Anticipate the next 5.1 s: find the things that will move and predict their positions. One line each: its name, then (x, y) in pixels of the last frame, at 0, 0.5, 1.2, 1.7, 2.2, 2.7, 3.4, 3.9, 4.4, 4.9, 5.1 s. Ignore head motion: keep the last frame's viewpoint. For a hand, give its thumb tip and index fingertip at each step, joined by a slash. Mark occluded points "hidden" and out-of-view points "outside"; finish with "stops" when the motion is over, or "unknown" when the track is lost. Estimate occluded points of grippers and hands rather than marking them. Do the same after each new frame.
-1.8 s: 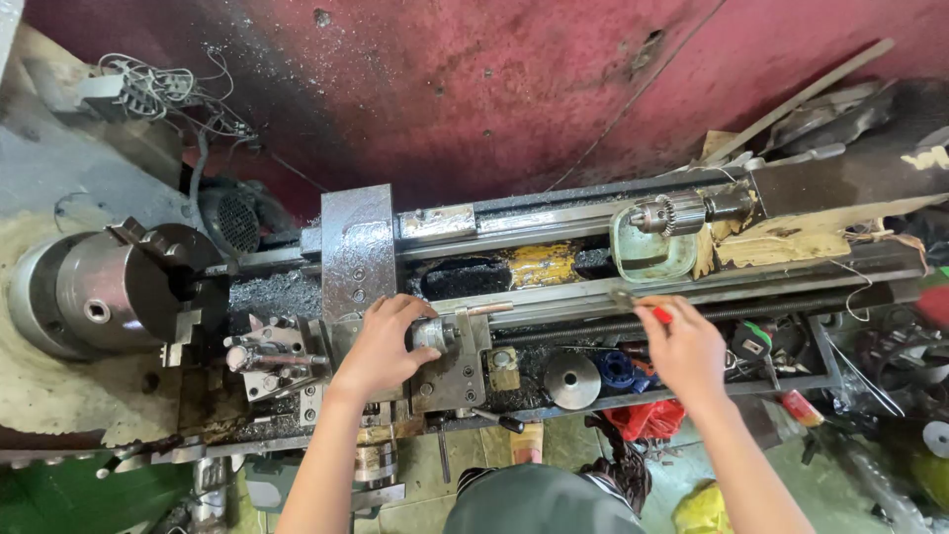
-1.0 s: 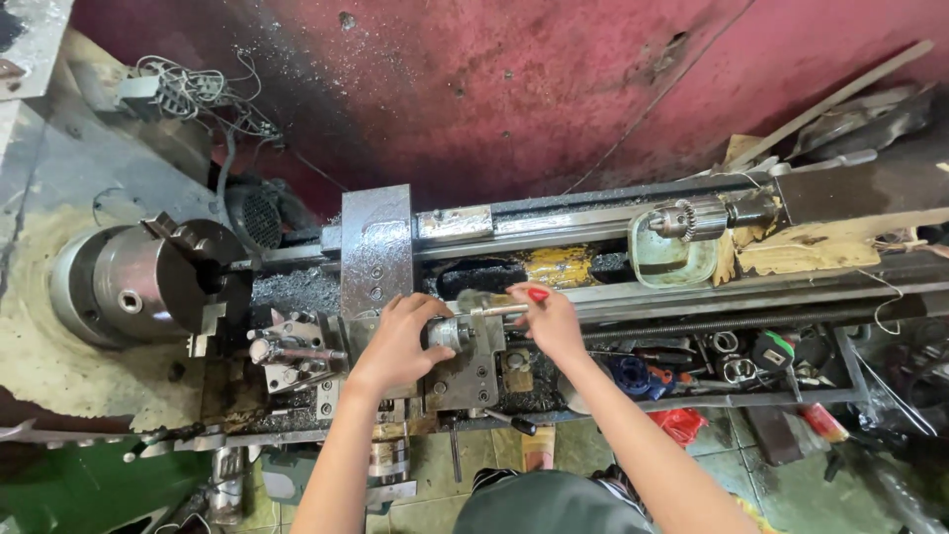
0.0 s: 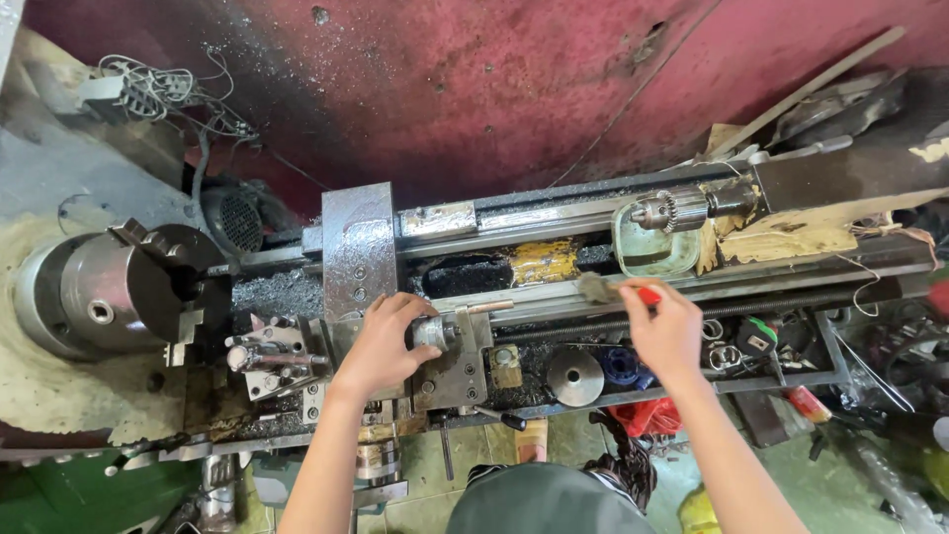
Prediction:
red-handled brush: (617, 291) (588, 306) (593, 289) (554, 306) (554, 303) (608, 304) (542, 298) (549, 305) (512, 278) (565, 285) (554, 293)
right hand: (619, 291)/(618, 291) (586, 308)/(586, 312) (595, 283)/(597, 287) (549, 304)/(556, 304) (554, 304)/(554, 305) (607, 302)/(610, 307) (542, 299)/(538, 298) (551, 310)/(548, 307) (524, 276)/(520, 274) (566, 279)/(571, 281) (555, 291)/(554, 292)

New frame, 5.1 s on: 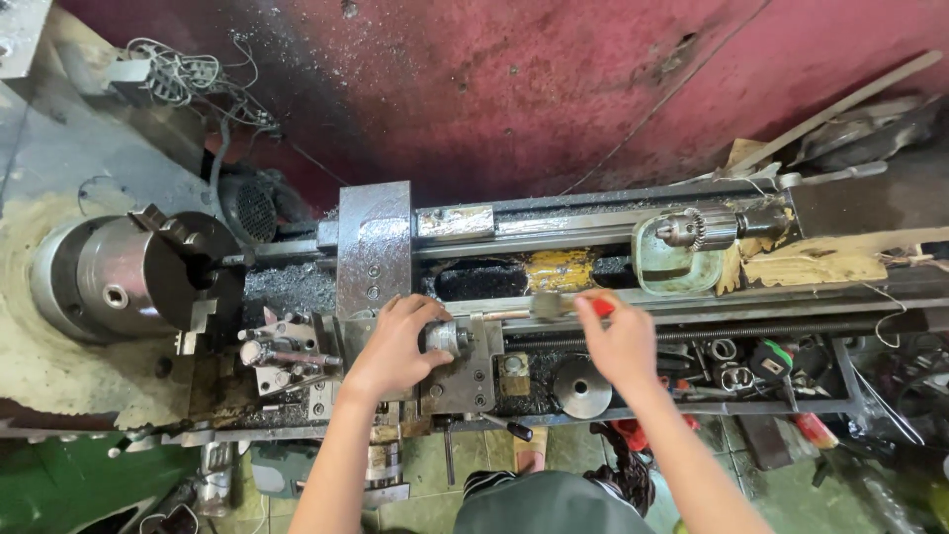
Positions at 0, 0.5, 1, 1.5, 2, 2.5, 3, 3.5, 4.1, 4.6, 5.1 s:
red-handled brush: (572, 306) (628, 291) (546, 310) (601, 301) (627, 313) (587, 318) (511, 303) (619, 307) (518, 305) (654, 307) (561, 314)
right hand: (574, 304)/(572, 305) (633, 290)/(634, 291) (551, 315)/(546, 314) (604, 301)/(601, 305) (626, 315)/(629, 317) (583, 322)/(585, 325) (524, 315)/(511, 303) (621, 309)/(621, 311) (527, 311)/(517, 309) (656, 309)/(657, 310) (560, 315)/(564, 316)

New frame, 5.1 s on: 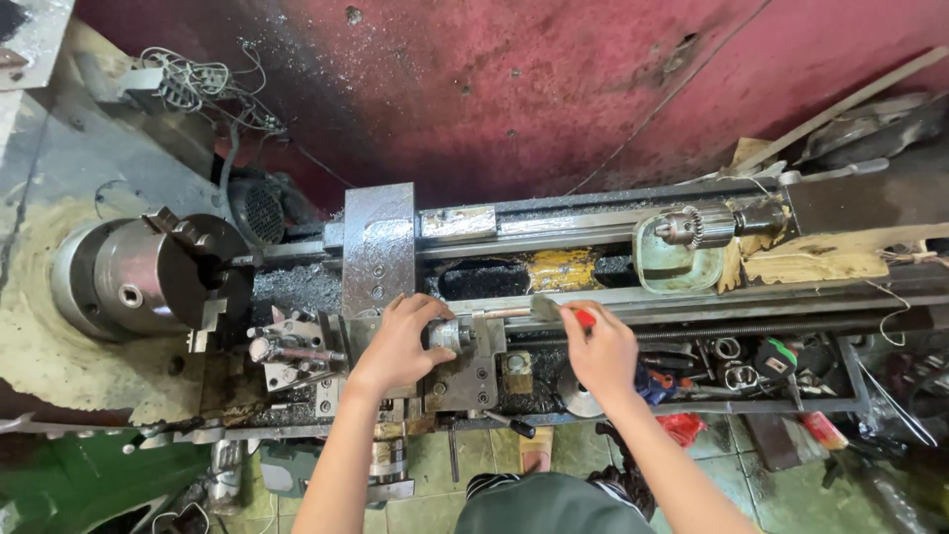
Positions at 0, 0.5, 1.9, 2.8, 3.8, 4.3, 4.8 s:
red-handled brush: (562, 311) (556, 302) (564, 310) (652, 316) (591, 302) (571, 314) (655, 311)
right hand: (561, 313)/(565, 314) (566, 300)/(562, 299) (562, 310)/(566, 312) (651, 317)/(653, 318) (594, 298)/(595, 298) (572, 320)/(569, 320) (655, 311)/(656, 313)

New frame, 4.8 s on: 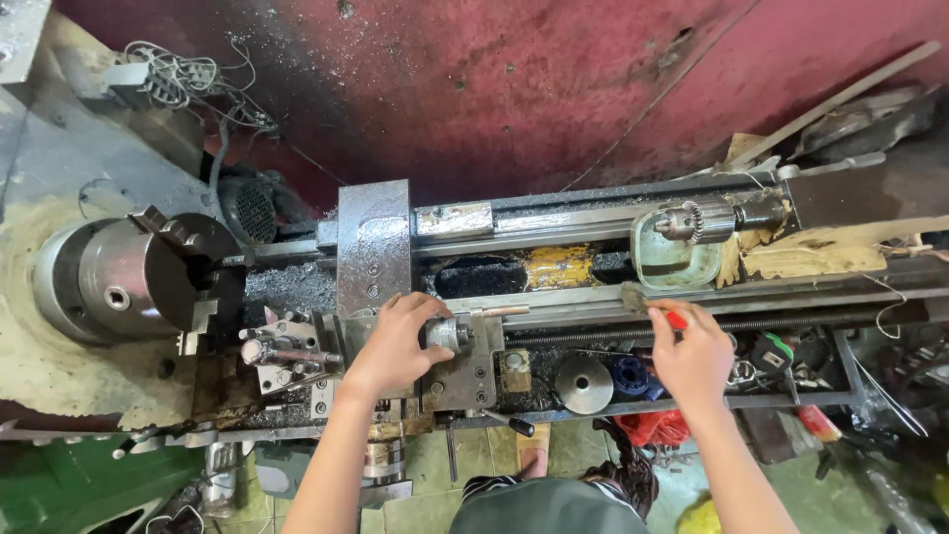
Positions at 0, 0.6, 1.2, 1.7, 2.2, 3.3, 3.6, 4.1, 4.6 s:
red-handled brush: (654, 309) (507, 294) (605, 292) (622, 293) (629, 294) (701, 288) (687, 287) (690, 288) (700, 290)
right hand: (654, 309)/(655, 310) (516, 292)/(510, 290) (609, 289)/(606, 291) (625, 291)/(629, 293) (627, 292)/(632, 293) (706, 297)/(703, 285) (688, 294)/(685, 286) (692, 295)/(691, 288) (698, 294)/(696, 289)

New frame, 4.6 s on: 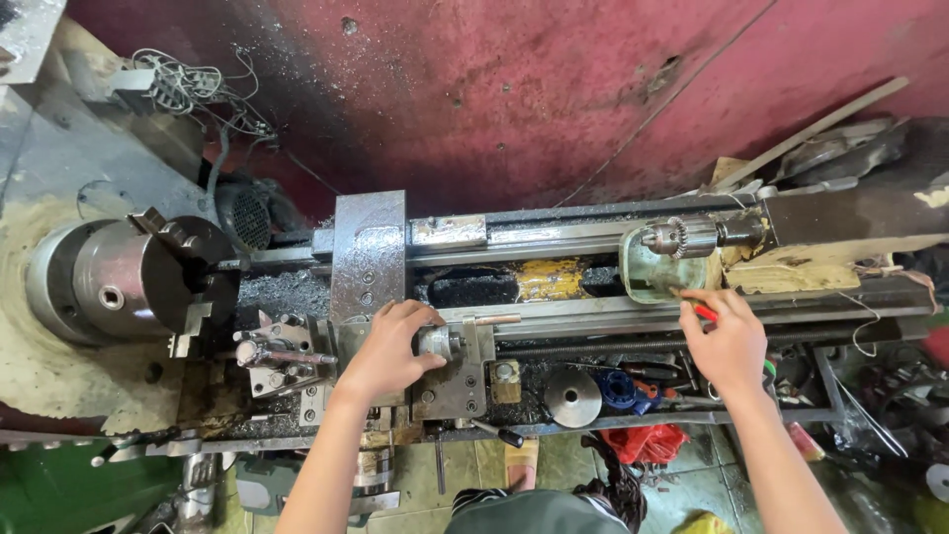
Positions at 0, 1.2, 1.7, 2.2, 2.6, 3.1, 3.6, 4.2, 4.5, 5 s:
red-handled brush: (685, 301) (687, 300) (626, 328) (526, 324) (538, 316) (634, 323) (536, 314) (543, 309) (517, 308) (557, 315)
right hand: (683, 305)/(681, 300) (693, 306)/(689, 303) (626, 337)/(625, 334) (520, 327)/(526, 328) (543, 316)/(540, 315) (632, 325)/(636, 327) (543, 318)/(537, 318) (553, 308)/(545, 306) (523, 313)/(515, 309) (563, 322)/(557, 316)

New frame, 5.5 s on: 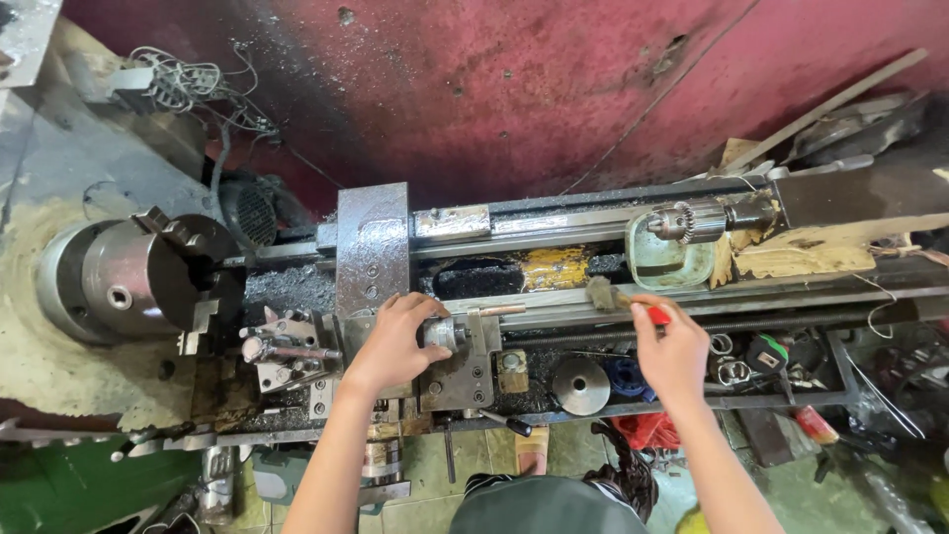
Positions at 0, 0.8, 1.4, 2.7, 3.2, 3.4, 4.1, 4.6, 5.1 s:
red-handled brush: (629, 303) (513, 299) (629, 308) (550, 310) (573, 305) (571, 306) (496, 296) (573, 296) (629, 291)
left hand: (447, 357)/(445, 319) (449, 354)/(446, 317) (449, 353)/(445, 318) (473, 339)/(473, 298) (473, 339)/(478, 334) (472, 346)/(481, 351) (469, 368)/(458, 306) (455, 357)/(449, 315) (453, 359)/(450, 317)
right hand: (635, 307)/(630, 304) (527, 301)/(516, 296) (634, 312)/(631, 310) (552, 312)/(547, 312) (578, 305)/(575, 305) (577, 304)/(573, 304) (500, 292)/(493, 289) (580, 295)/(575, 300) (638, 295)/(633, 293)

